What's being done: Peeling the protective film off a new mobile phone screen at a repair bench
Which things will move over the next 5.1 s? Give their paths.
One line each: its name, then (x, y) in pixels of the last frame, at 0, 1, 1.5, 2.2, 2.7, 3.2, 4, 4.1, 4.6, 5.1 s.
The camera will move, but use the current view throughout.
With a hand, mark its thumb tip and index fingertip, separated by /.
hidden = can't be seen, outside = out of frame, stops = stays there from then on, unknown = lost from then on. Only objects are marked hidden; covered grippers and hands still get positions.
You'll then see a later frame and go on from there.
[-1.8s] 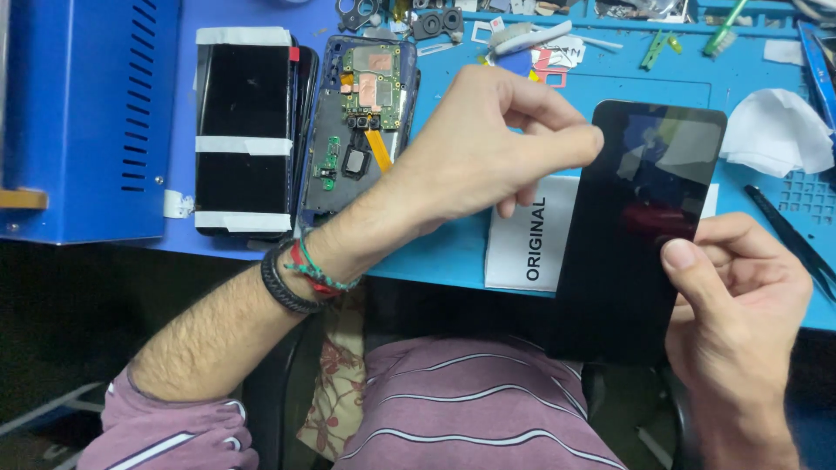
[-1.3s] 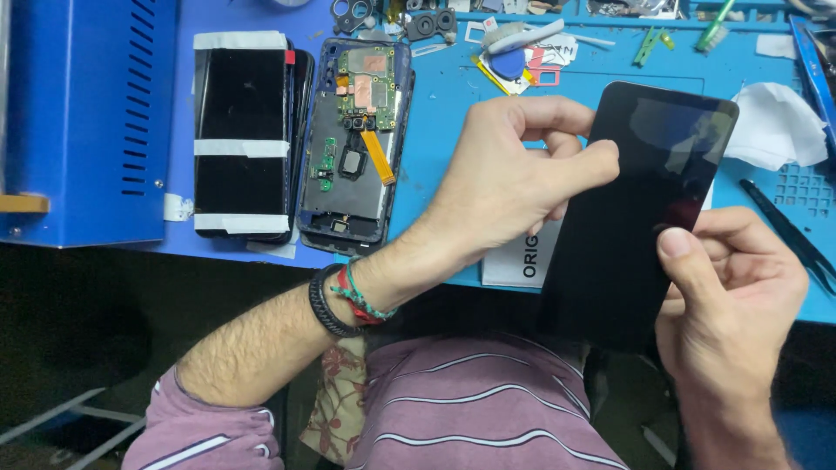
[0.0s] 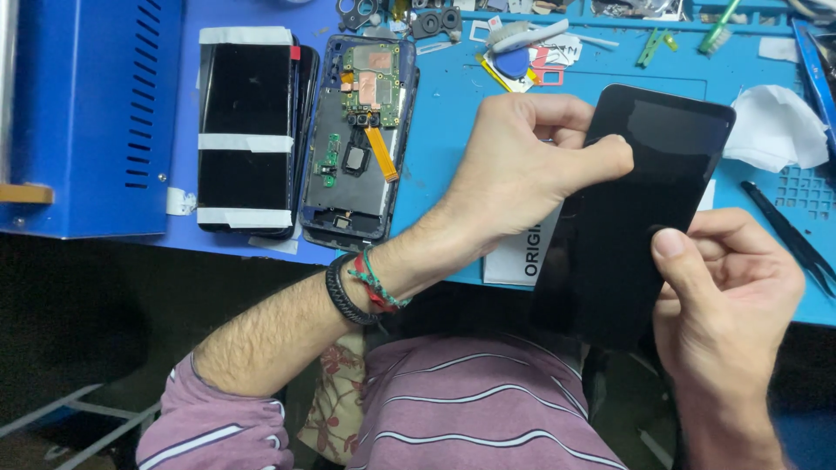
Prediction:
left hand: (626, 150)/(557, 169) (625, 145)/(554, 167) (619, 142)/(548, 158) (616, 142)/(541, 152) (614, 139)/(539, 153) (613, 136)/(539, 149) (609, 140)/(532, 148) (604, 135)/(534, 146) (597, 136)/(536, 145) (592, 141)/(521, 139)

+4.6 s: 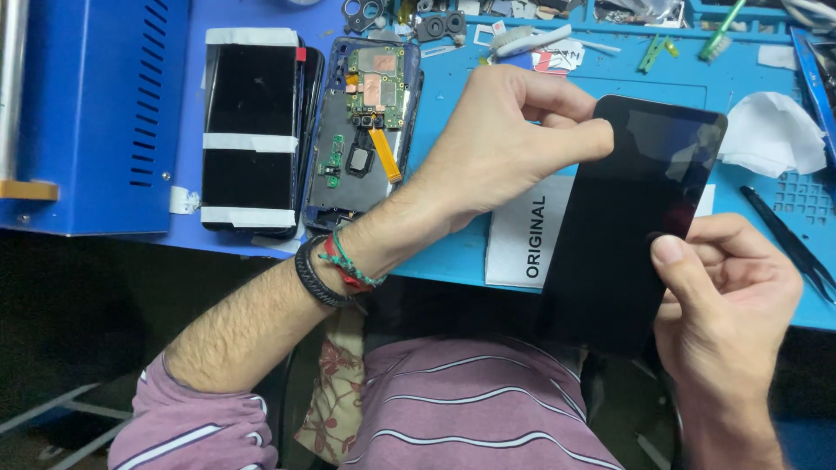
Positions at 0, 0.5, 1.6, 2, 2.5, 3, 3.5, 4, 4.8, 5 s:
left hand: (601, 139)/(541, 147) (596, 143)/(526, 141) (596, 130)/(534, 124) (604, 133)/(540, 137) (601, 129)/(603, 139) (609, 134)/(605, 140) (612, 128)/(592, 140) (600, 124)/(600, 132) (610, 129)/(590, 137) (607, 122)/(589, 140)

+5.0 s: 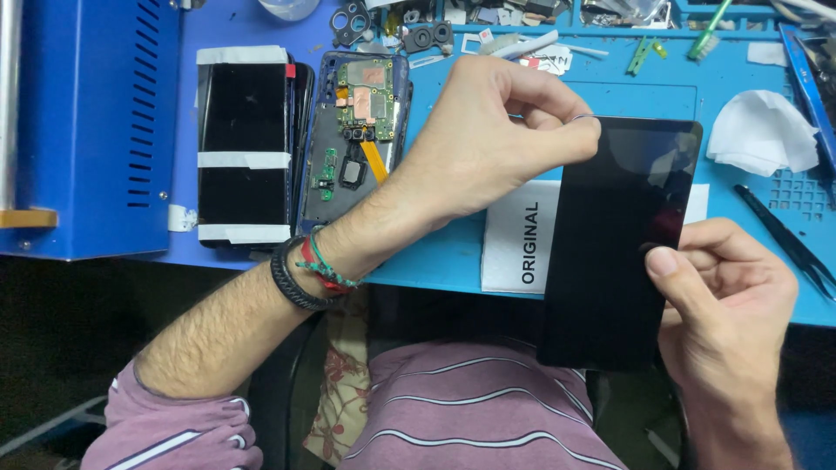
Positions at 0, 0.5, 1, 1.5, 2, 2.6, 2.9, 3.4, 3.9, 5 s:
left hand: (592, 134)/(575, 152) (597, 142)/(585, 153) (600, 140)/(582, 155) (597, 144)/(590, 151) (598, 145)/(571, 159) (588, 153)/(519, 148) (595, 154)/(521, 157) (597, 146)/(519, 157) (605, 160)/(535, 174) (613, 170)/(545, 190)

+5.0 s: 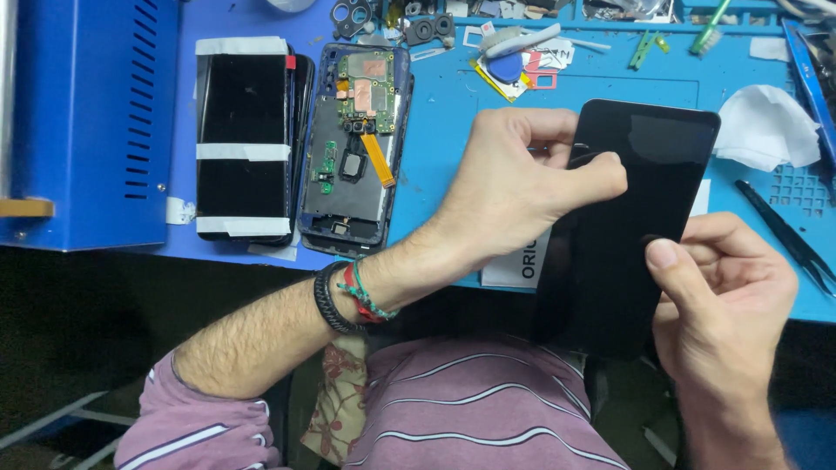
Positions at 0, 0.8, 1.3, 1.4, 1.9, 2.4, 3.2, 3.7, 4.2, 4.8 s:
left hand: (615, 162)/(547, 182) (618, 154)/(554, 181) (617, 152)/(542, 182) (615, 157)/(541, 186) (616, 162)/(540, 180) (602, 154)/(530, 167) (602, 142)/(528, 157) (593, 148)/(521, 146) (604, 149)/(529, 153) (602, 138)/(534, 147)

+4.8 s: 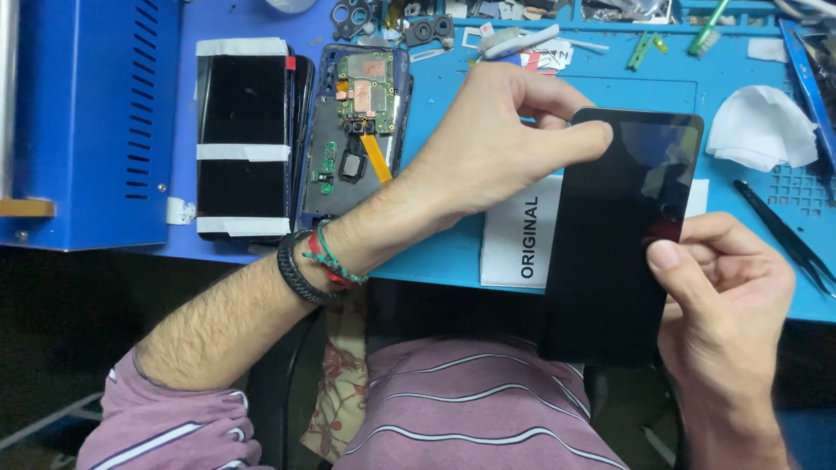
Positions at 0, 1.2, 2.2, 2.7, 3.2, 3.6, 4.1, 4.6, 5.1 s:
left hand: (600, 137)/(533, 146) (619, 145)/(590, 159) (601, 124)/(612, 135) (609, 134)/(601, 142) (605, 131)/(605, 145) (611, 132)/(612, 143) (624, 134)/(603, 146) (622, 134)/(612, 144) (610, 139)/(607, 154)

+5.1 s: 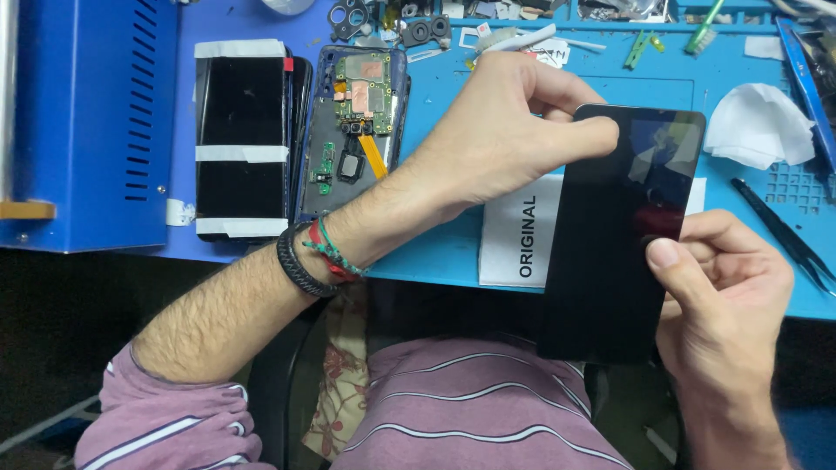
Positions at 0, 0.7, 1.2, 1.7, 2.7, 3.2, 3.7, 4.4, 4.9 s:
left hand: (606, 137)/(604, 152) (630, 141)/(610, 155) (610, 151)/(540, 151) (622, 155)/(547, 154) (622, 157)/(557, 170) (627, 155)/(582, 174) (618, 161)/(555, 177) (638, 160)/(580, 171) (636, 162)/(591, 178)

